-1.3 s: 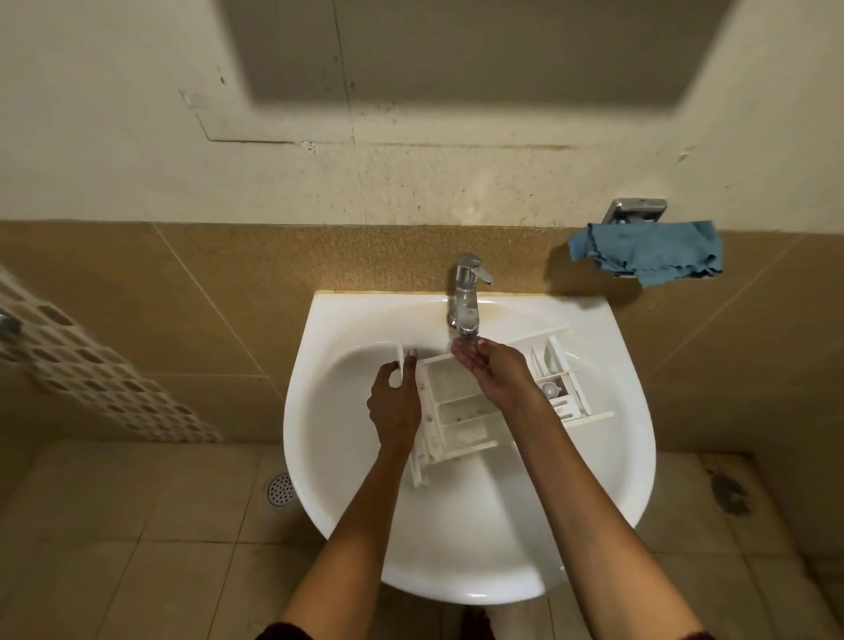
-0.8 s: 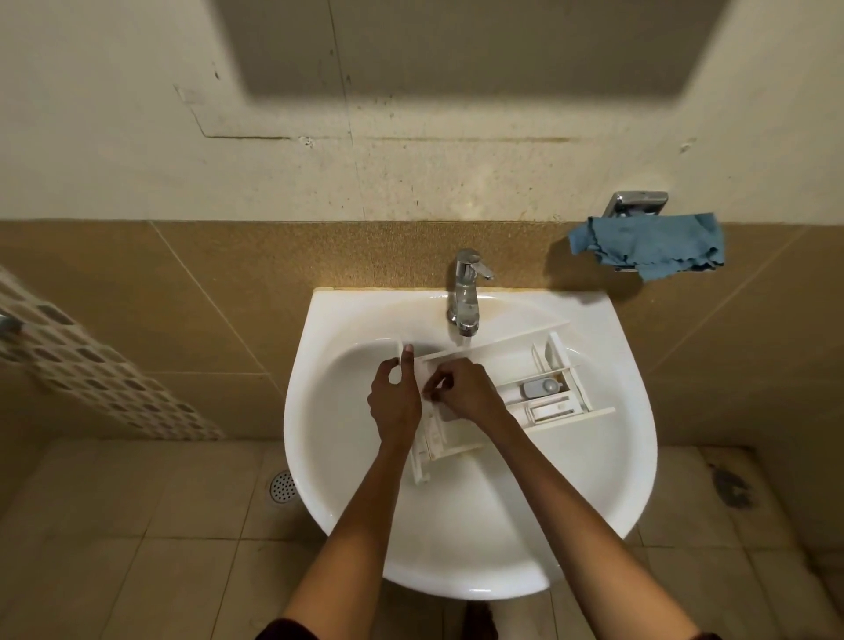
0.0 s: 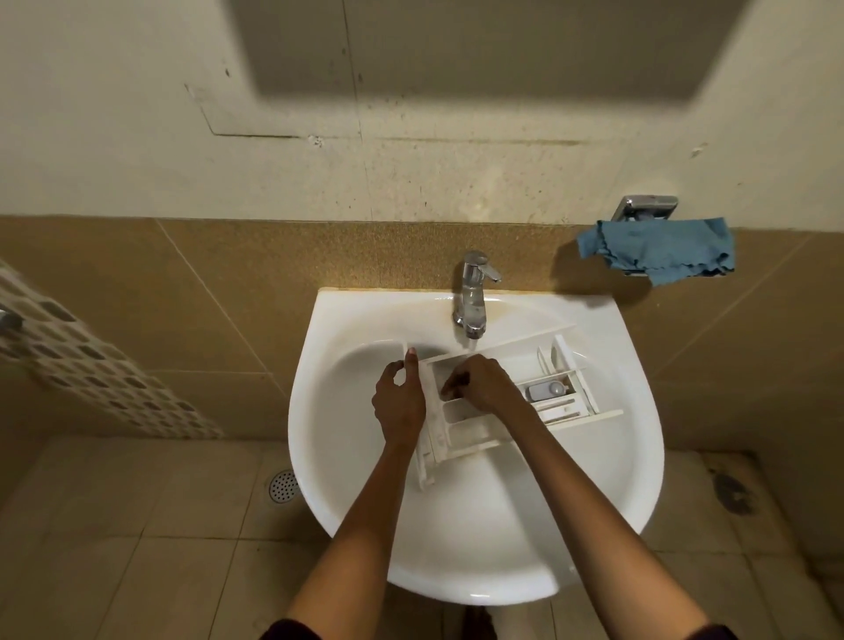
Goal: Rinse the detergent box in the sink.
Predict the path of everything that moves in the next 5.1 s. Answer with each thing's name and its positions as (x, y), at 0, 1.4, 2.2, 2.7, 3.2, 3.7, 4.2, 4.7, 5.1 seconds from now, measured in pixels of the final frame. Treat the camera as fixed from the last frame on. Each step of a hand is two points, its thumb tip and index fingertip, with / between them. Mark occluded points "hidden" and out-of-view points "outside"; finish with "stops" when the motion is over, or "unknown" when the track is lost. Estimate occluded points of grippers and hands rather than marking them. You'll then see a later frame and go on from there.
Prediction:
white plastic detergent drawer: (498, 400) (497, 399) (496, 399) (494, 408) (479, 400) (479, 398) (482, 417) (449, 416) (479, 405)
left hand: (407, 348)/(404, 359) (403, 350)/(401, 359) (403, 350)/(401, 357) (419, 347)/(412, 355) (389, 345)/(390, 352) (388, 344)/(390, 357) (424, 357)/(406, 353) (421, 347)/(388, 329) (391, 349)/(386, 356)
right hand: (458, 389)/(449, 391) (519, 276)/(522, 278) (494, 263)/(493, 288) (458, 395)/(454, 397) (446, 383)/(450, 377) (493, 367)/(492, 362) (475, 401)/(464, 399) (517, 392)/(494, 386) (486, 341)/(467, 331)

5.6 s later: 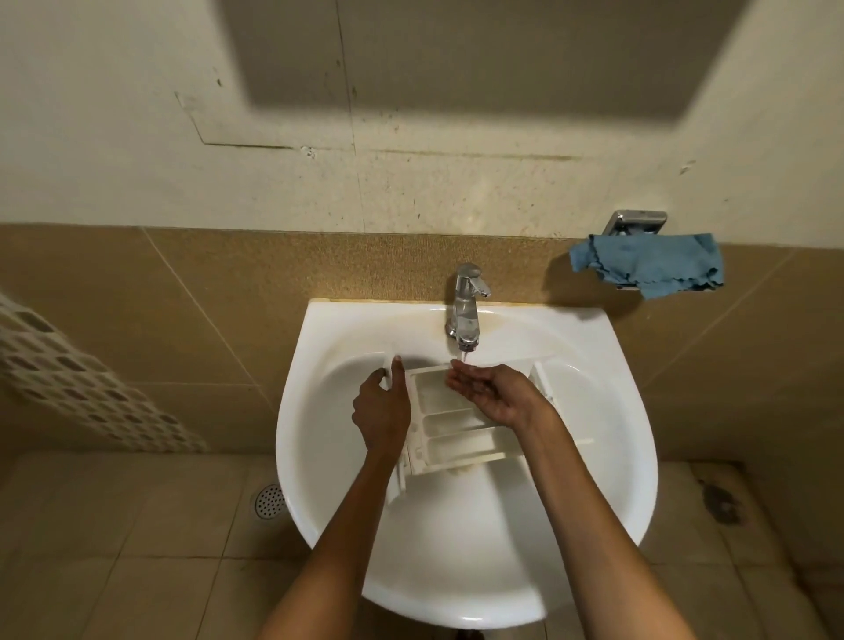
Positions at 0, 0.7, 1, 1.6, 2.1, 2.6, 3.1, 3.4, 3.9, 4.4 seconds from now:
white plastic detergent drawer: (475, 418) (480, 419) (490, 426) (491, 426) (489, 426) (487, 429) (480, 423) stops
left hand: (391, 356)/(392, 368) (402, 360)/(391, 364) (419, 365)/(402, 365) (421, 365)/(401, 366) (422, 365)/(401, 386) (423, 359)/(408, 394) (403, 358)/(400, 399) (400, 358)/(398, 399) (401, 357)/(402, 399) (403, 357)/(406, 405)
right hand: (465, 375)/(449, 368) (486, 427)/(482, 424) (499, 430)/(498, 438) (467, 430)/(469, 442) (490, 420)/(492, 441) (475, 366)/(462, 354) (460, 359)/(459, 346) (470, 367)/(476, 357) (442, 439)/(440, 446) (463, 459)/(447, 452)

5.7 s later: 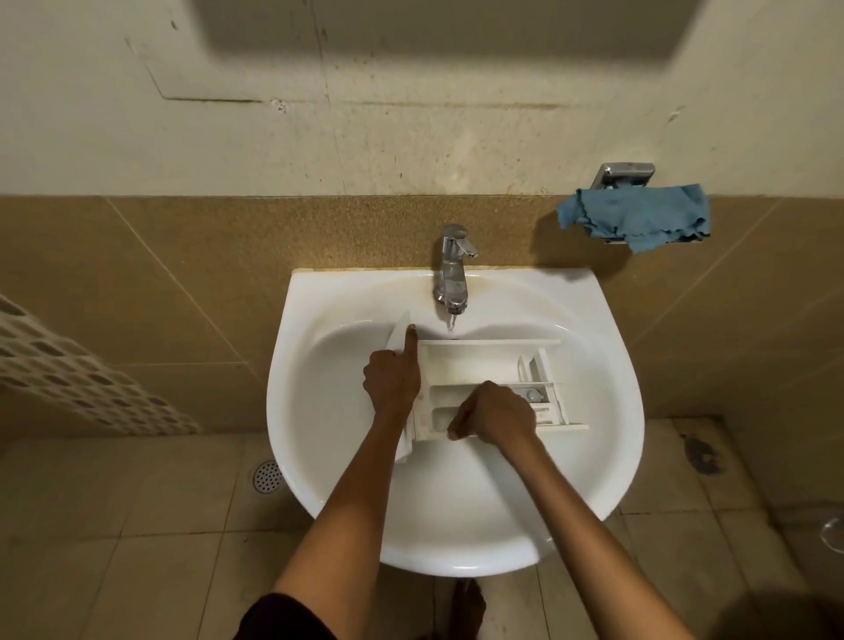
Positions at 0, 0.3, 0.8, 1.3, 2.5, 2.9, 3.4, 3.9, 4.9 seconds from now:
white plastic detergent drawer: (480, 391) (480, 391) (470, 384) (455, 377) (466, 379) stops
left hand: (409, 325)/(401, 364) (410, 325)/(403, 365) (388, 325)/(398, 367) (368, 323)/(378, 352) (363, 331)/(381, 373) (371, 333)/(383, 372) stops
right hand: (449, 438)/(459, 422) (475, 428)/(487, 415) (517, 414)/(508, 410) (510, 383)/(509, 380) (418, 355)/(398, 352) (391, 412)/(406, 391) (400, 414)/(422, 392) (398, 413)/(434, 389) (394, 438)/(417, 413)

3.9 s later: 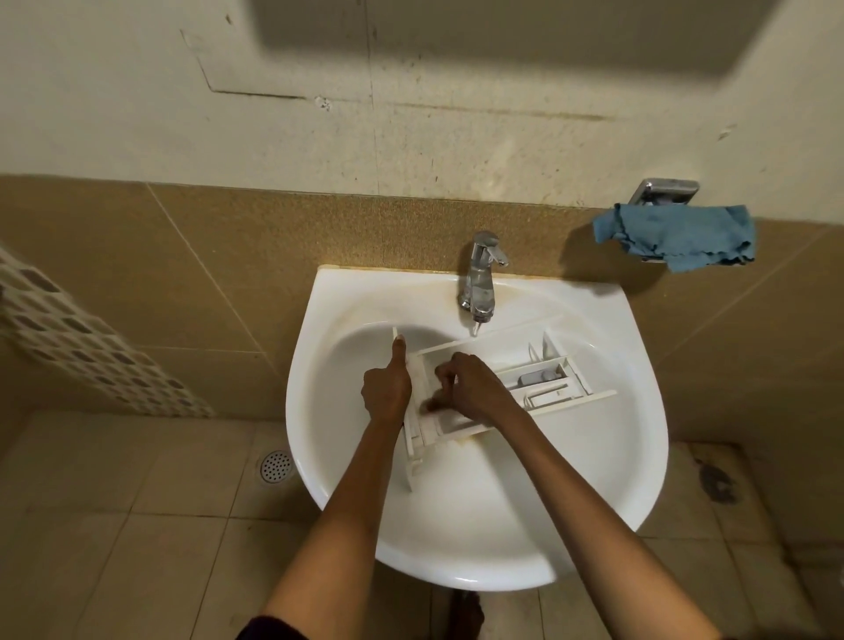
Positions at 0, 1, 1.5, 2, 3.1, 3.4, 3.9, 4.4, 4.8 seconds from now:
white plastic detergent drawer: (493, 389) (491, 388) (496, 392) (499, 390) (511, 390) (508, 390) (508, 393) (507, 392) (514, 396)
left hand: (398, 334)/(400, 372) (393, 336)/(400, 368) (405, 335)/(401, 374) (410, 335)/(410, 374) (421, 335)/(433, 383) (419, 334)/(427, 377) (422, 336)/(427, 377) (418, 336)/(425, 376) (431, 340)/(432, 387)
right hand: (416, 417)/(455, 396) (411, 442)/(435, 418) (493, 352)/(477, 336) (482, 335)/(470, 321) (429, 385)/(446, 361) (426, 401)/(437, 369) (429, 449)/(434, 375) (455, 439)/(450, 391) (483, 355)/(472, 348)

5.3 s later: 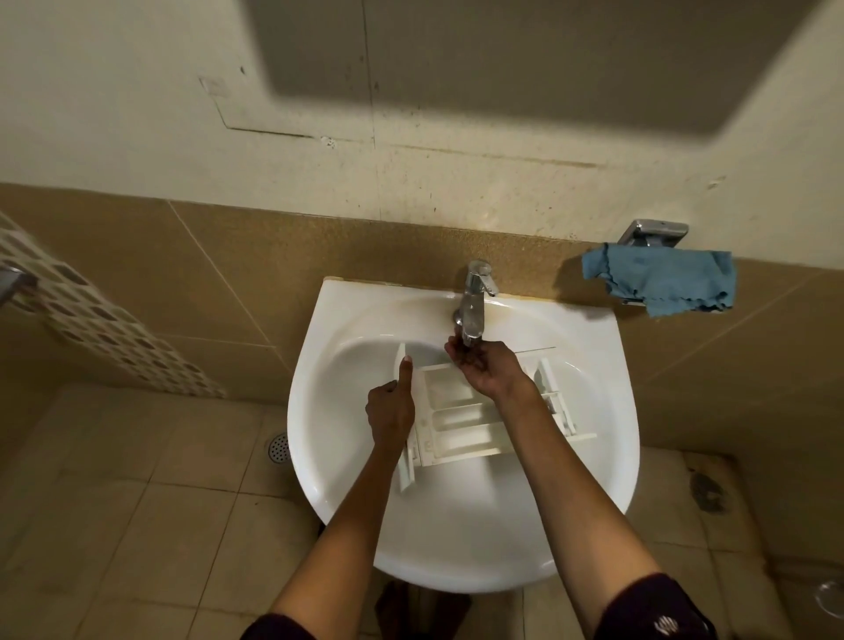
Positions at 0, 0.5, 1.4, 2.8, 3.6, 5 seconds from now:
left hand: (404, 358)/(416, 396) (397, 358)/(410, 391) (423, 359)/(415, 399) (397, 356)/(411, 371) (409, 354)/(425, 386) (406, 356)/(422, 377)
right hand: (470, 353)/(458, 340) (466, 361)/(456, 362) (524, 367)/(510, 365) (458, 375)/(448, 382) (447, 392)/(461, 392) (488, 375)/(477, 377)

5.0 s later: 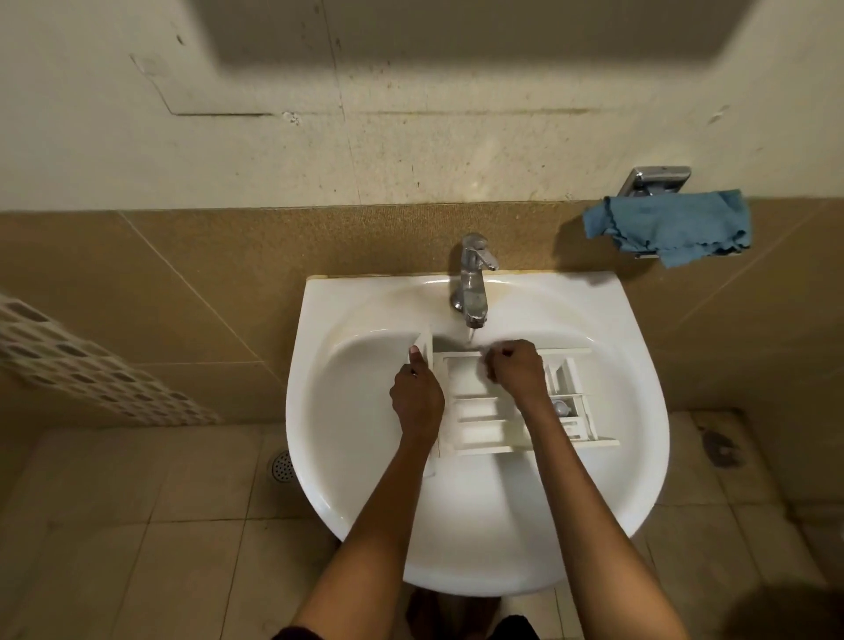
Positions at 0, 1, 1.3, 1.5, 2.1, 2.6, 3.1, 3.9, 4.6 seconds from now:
white plastic detergent drawer: (508, 402) (509, 402) (508, 403) (508, 402) (508, 403) (507, 402) (507, 403) (507, 404) (477, 403)
left hand: (407, 348)/(427, 369) (408, 368)/(425, 377) (409, 367)/(426, 376) (410, 368)/(427, 378) (411, 369)/(428, 378) (409, 368)/(427, 379) (411, 368)/(427, 380) (412, 369)/(429, 381) (395, 362)/(417, 368)
right hand: (497, 357)/(485, 361) (456, 363)/(449, 361) (446, 368)/(460, 352) (449, 368)/(464, 351) (459, 362)/(454, 351) (480, 347)/(464, 336) (466, 335)/(464, 322) (513, 361)/(497, 343) (492, 328)/(481, 320)

